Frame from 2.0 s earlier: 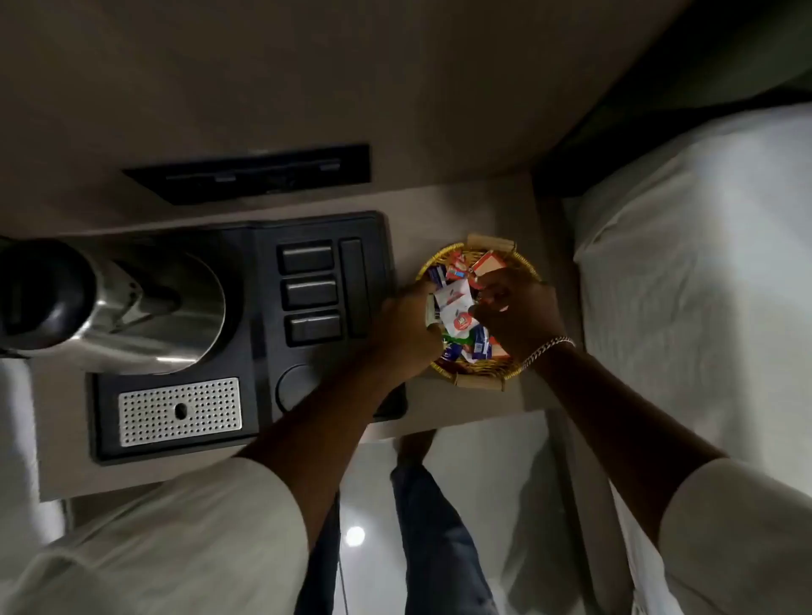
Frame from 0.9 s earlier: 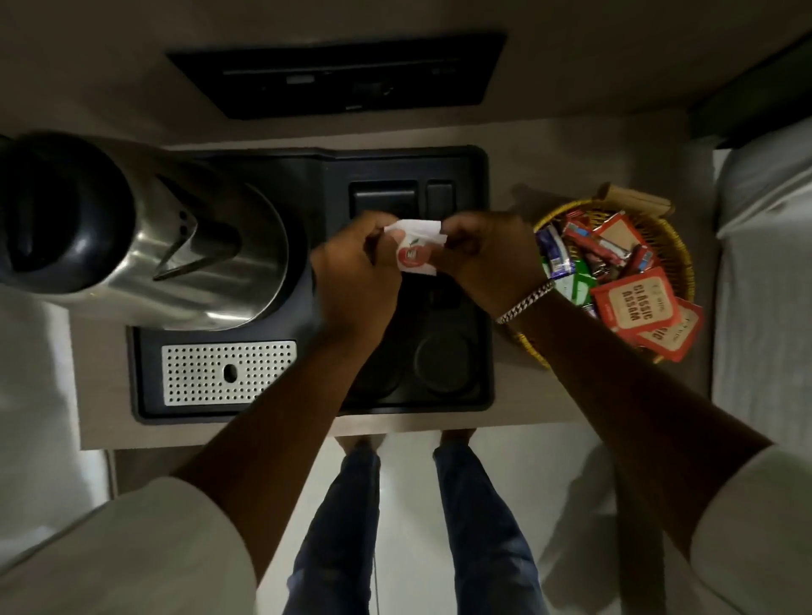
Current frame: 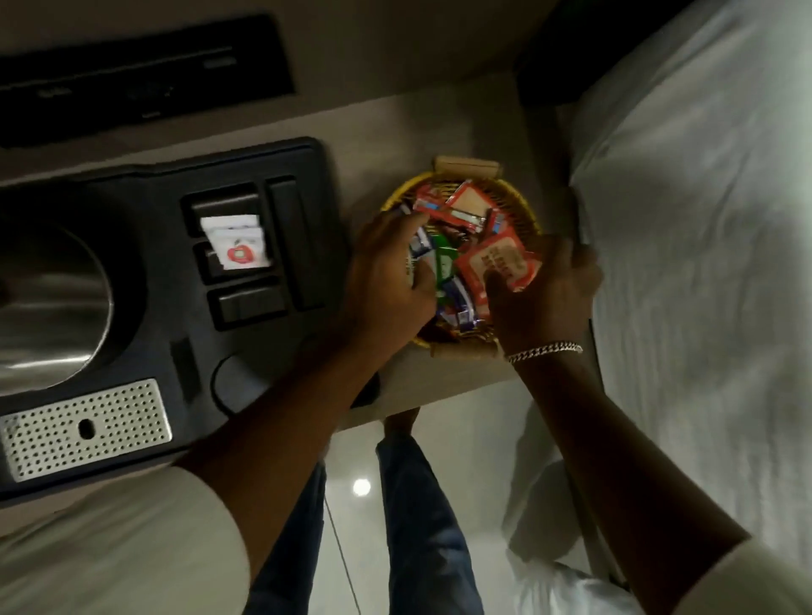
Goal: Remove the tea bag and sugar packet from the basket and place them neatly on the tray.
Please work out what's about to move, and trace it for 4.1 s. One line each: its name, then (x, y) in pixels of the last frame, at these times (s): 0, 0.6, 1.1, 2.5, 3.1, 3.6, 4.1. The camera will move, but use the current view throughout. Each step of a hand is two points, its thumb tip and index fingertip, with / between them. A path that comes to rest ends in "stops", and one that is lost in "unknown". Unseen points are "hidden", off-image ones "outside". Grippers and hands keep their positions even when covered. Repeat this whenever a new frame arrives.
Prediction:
orange Classic Assam tea bags: (499, 262) (507, 261) (432, 221) (213, 176) stops
blue creamer sachets: (458, 302) (458, 302) (458, 302) hidden hidden (421, 216) (286, 283)
left hand: (429, 257)/(426, 219) (508, 267)/(510, 214) (412, 227)/(402, 201) (244, 212)/(225, 158) (420, 262)/(430, 224) (401, 206)/(407, 206) (252, 281)/(260, 269)
right hand: (488, 273)/(538, 245) (553, 269)/(571, 235) (444, 214)/(457, 166) (396, 204)/(391, 189) (452, 312)/(476, 300) (470, 277)/(480, 273) (324, 274)/(318, 247)

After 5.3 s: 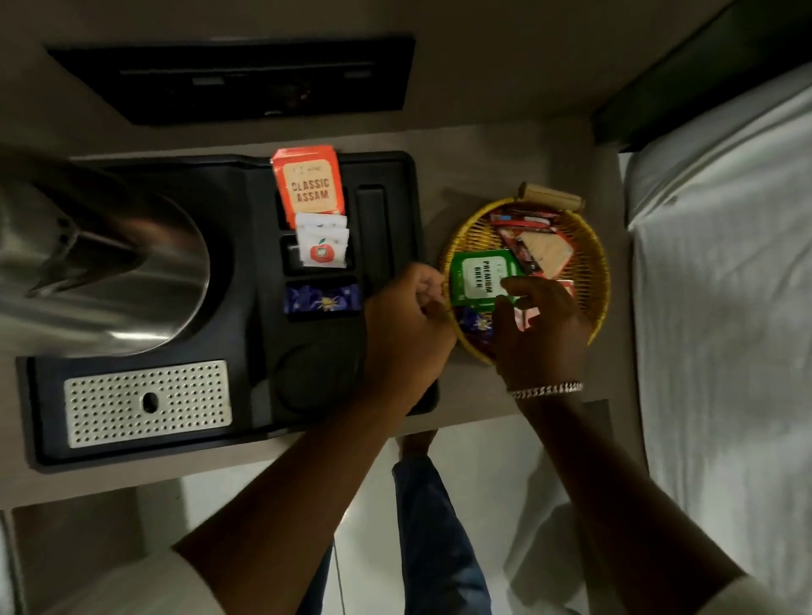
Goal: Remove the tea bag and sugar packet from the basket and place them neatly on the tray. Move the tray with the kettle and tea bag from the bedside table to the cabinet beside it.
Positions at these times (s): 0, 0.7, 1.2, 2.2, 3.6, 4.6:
red coffee sachets: (518, 249) (523, 253) (522, 258) (382, 243) (375, 256) (375, 256)
black serving tray: (241, 304) (241, 304) (241, 304) (241, 304) (233, 339) hidden
steel electric kettle: (89, 256) (89, 256) (89, 256) (89, 256) (142, 239) outside
left hand: (445, 297)/(451, 281) (493, 258)/(497, 227) (513, 244)/(515, 228) (373, 303)/(388, 296) outside/(33, 384) unknown
right hand: (500, 298)/(508, 286) (534, 251)/(545, 249) (543, 276)/(545, 274) (390, 240)/(391, 245) (404, 318)/(445, 304) unknown

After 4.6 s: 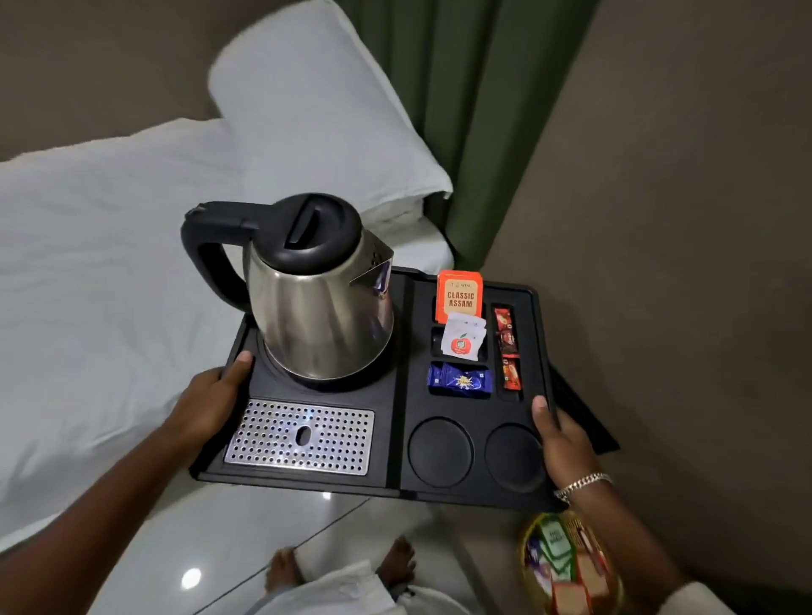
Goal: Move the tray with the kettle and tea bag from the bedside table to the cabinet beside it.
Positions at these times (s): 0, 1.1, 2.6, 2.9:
black serving tray: (384, 387) outside hidden hidden
steel electric kettle: (315, 289) outside hidden hidden
left hand: (241, 353)/(248, 386) outside unknown
right hand: (532, 395)/(522, 402) outside unknown

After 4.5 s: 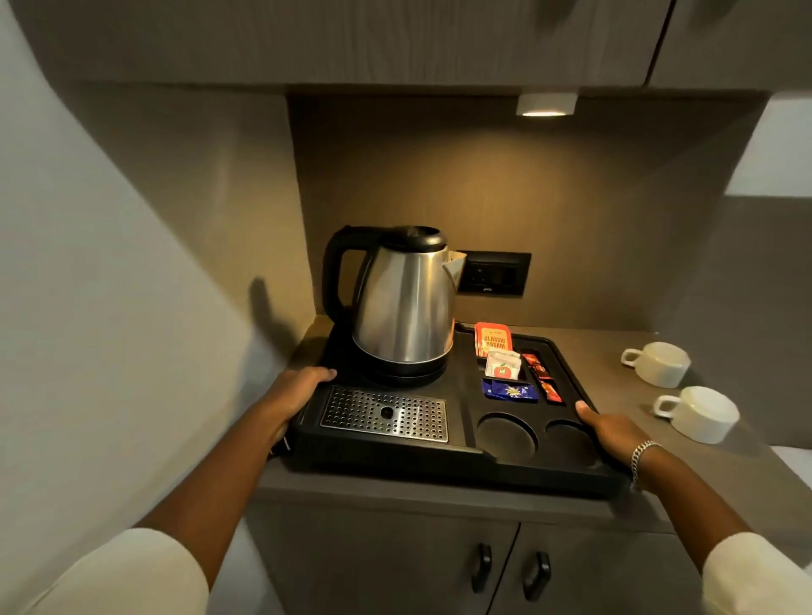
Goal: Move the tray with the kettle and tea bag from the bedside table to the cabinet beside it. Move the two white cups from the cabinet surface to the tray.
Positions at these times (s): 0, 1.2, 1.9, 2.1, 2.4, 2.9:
black serving tray: (450, 403) (467, 406) stops
steel electric kettle: (403, 301) (416, 324) stops
white cup: (661, 364) (661, 364) (665, 364) (658, 366) (654, 367) (594, 376)
white cup: (703, 415) (703, 415) (701, 413) (705, 414) (713, 417) (685, 413)
left hand: (335, 375)/(331, 388) (414, 390)/(416, 400) (675, 365)/(664, 345) (682, 372)/(662, 336) (691, 375)/(656, 340) (635, 389)/(597, 344)
right hand: (576, 401)/(582, 431) (627, 389)/(640, 408) (708, 430)/(707, 388) (708, 431)/(714, 387) (716, 434)/(723, 386) (688, 429)/(693, 390)

